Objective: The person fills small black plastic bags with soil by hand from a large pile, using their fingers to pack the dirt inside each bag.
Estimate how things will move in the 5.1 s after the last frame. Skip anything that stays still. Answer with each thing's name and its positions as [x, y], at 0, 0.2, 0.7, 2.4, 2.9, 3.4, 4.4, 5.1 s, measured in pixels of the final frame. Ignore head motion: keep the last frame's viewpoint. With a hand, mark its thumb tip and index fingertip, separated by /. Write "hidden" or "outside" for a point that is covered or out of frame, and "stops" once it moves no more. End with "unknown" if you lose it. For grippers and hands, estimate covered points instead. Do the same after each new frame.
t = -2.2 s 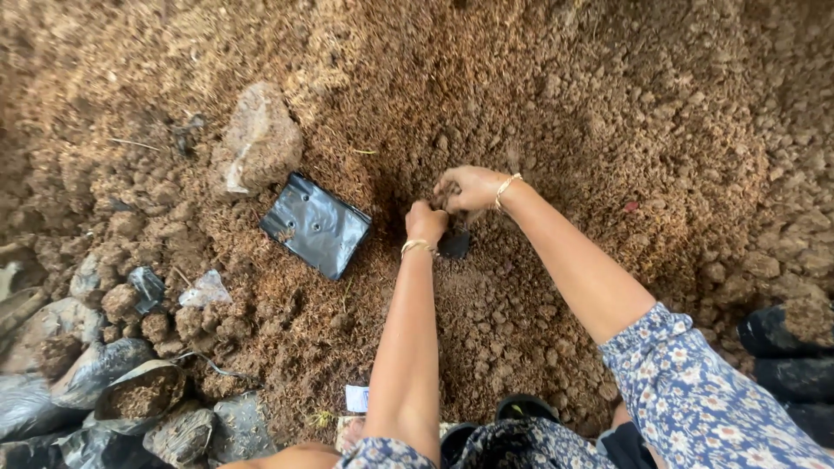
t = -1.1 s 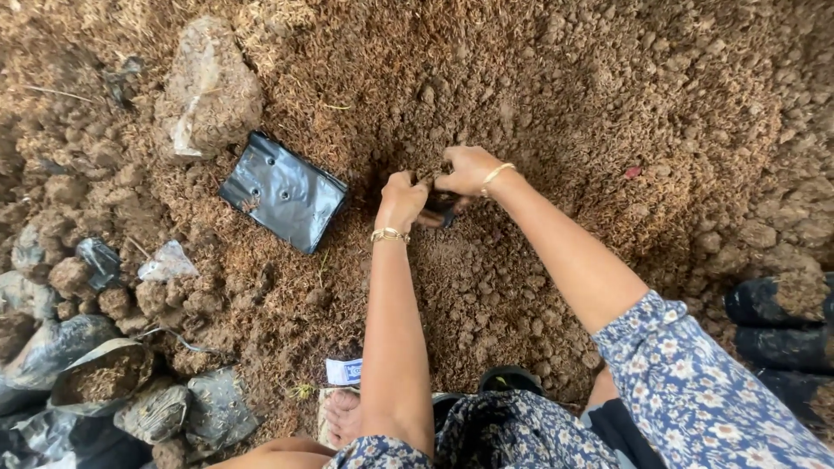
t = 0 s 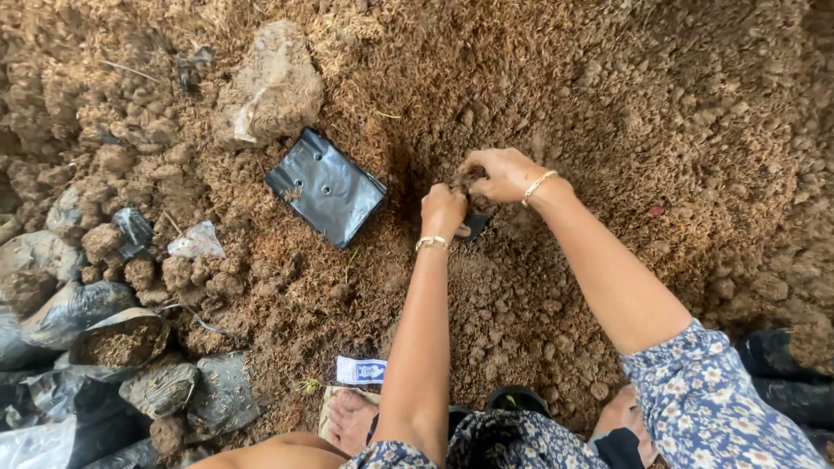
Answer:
small black plastic bag: [326, 186] [326, 186] [326, 186] [326, 186] [326, 186] [373, 167] [338, 182] [345, 174]
left hand: [461, 195]/[462, 207] [453, 195]/[456, 196] [437, 174]/[440, 169] unknown
right hand: [474, 195]/[467, 178] [484, 191]/[472, 184] [494, 179]/[476, 172] unknown

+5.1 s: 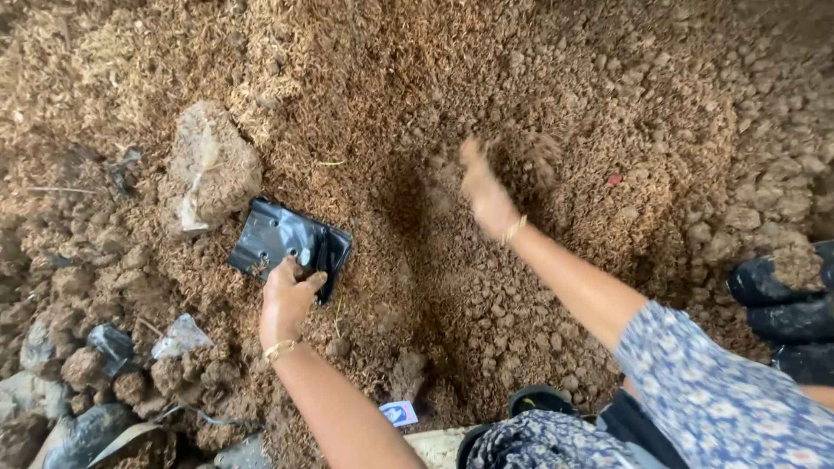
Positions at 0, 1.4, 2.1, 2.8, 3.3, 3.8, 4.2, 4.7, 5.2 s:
small black plastic bag: [291, 248] [156, 249] [465, 239] [403, 218] [384, 218] [411, 206] [414, 215] [535, 316] [547, 365]
left hand: [324, 279]/[316, 278] [223, 261]/[215, 257] [427, 233]/[422, 236] [382, 204]/[388, 211] [361, 215]/[369, 220] [390, 200]/[395, 208] [402, 207]/[406, 207] [564, 338]/[565, 346] [561, 407]/[559, 403]
right hand: [467, 184]/[465, 187] [355, 291]/[312, 269] [456, 198]/[456, 189] [513, 270]/[531, 281] [588, 416]/[545, 382] [516, 190]/[507, 168] [495, 300]/[474, 297] [437, 154]/[435, 115] [463, 260]/[456, 244]

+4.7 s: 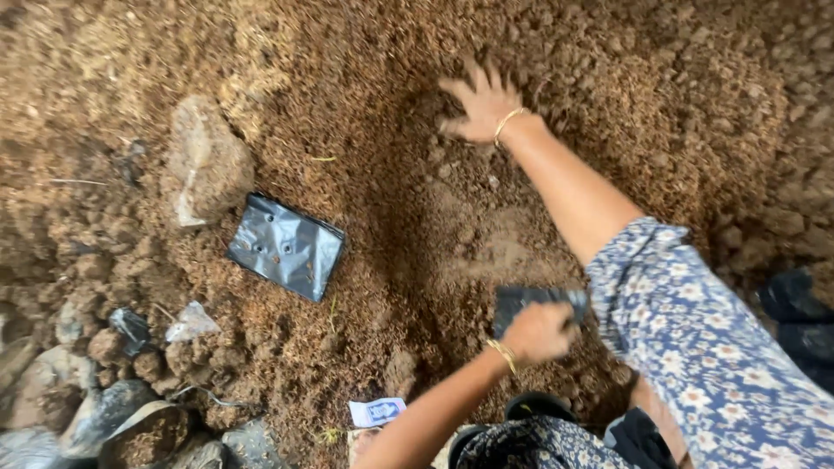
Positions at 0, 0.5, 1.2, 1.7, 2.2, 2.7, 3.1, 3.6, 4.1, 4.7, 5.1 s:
small black plastic bag: [534, 307] [550, 358] [395, 154] [313, 136] [364, 151] [423, 113] [511, 17] [466, 109] [441, 151] [435, 160] [439, 162]
left hand: [569, 330]/[569, 338] [565, 397]/[564, 392] [400, 155]/[406, 159] [307, 127]/[310, 118] [357, 131]/[363, 150] [421, 77]/[422, 94] outside/[506, 2] [462, 98]/[460, 102] [455, 127]/[445, 137] [490, 173]/[471, 176] [484, 185]/[468, 187]
right hand: [439, 134]/[440, 91] [468, 245]/[462, 227] [568, 44]/outside [517, 38]/[555, 29] [493, 206]/[489, 173] [484, 71]/[518, 58] [565, 14]/[566, 18] [510, 139]/[493, 125] [498, 92]/[505, 69] [473, 153]/[483, 160] [468, 166]/[480, 167]

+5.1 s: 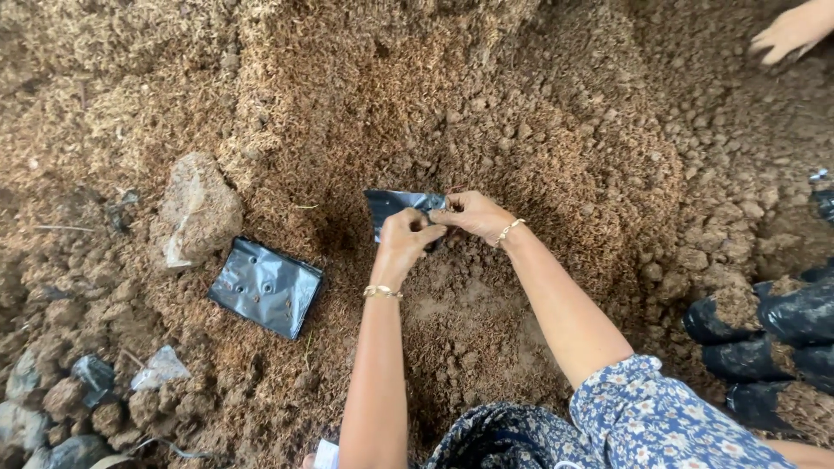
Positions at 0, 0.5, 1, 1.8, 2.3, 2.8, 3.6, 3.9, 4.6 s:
small black plastic bag: [405, 212] [411, 213] [373, 225] [447, 265] [449, 252] [461, 245] [444, 242] [436, 231] [437, 247]
left hand: [443, 231]/[430, 233] [397, 233]/[405, 214] [383, 236]/[385, 217] [443, 243]/[440, 240] [446, 242]/[439, 226] [449, 247]/[455, 228] [431, 235]/[434, 216] [427, 235]/[426, 210] [428, 249]/[430, 223]
right hand: [430, 216]/[440, 217] [427, 210]/[445, 183] [407, 204]/[411, 191] [435, 198]/[439, 190] [445, 218]/[438, 209] [464, 260]/[465, 258] [459, 268]/[471, 244] [458, 256]/[466, 237] [435, 215]/[442, 190]

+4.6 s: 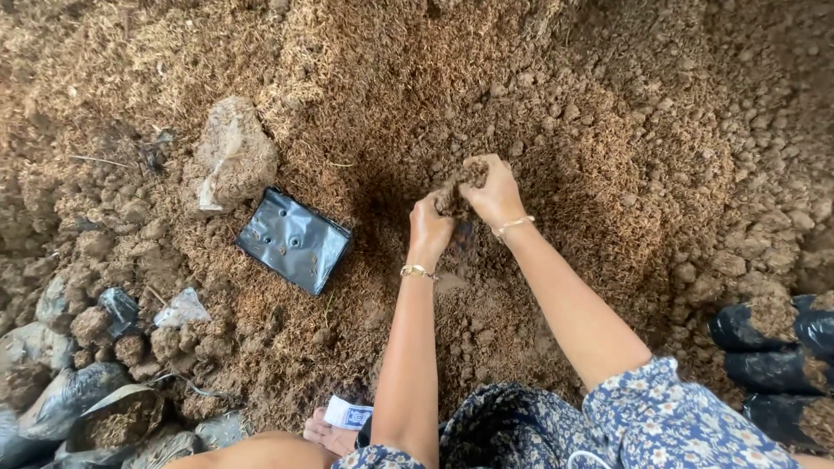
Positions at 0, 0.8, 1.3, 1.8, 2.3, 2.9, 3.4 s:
small black plastic bag: [459, 223] [460, 214] [427, 188] [458, 205] [469, 222] [458, 235] [457, 232]
left hand: [449, 224]/[454, 198] [464, 223]/[454, 191] [416, 196]/[419, 172] [439, 205]/[450, 182] [451, 219]/[461, 204] [447, 222]/[447, 206] [450, 225]/[451, 205]
right hand: [461, 189]/[470, 164] [447, 192]/[443, 186] [481, 221]/[465, 199] [470, 164]/[470, 173] [491, 212]/[490, 175] [463, 180]/[473, 171] [489, 211]/[458, 212]

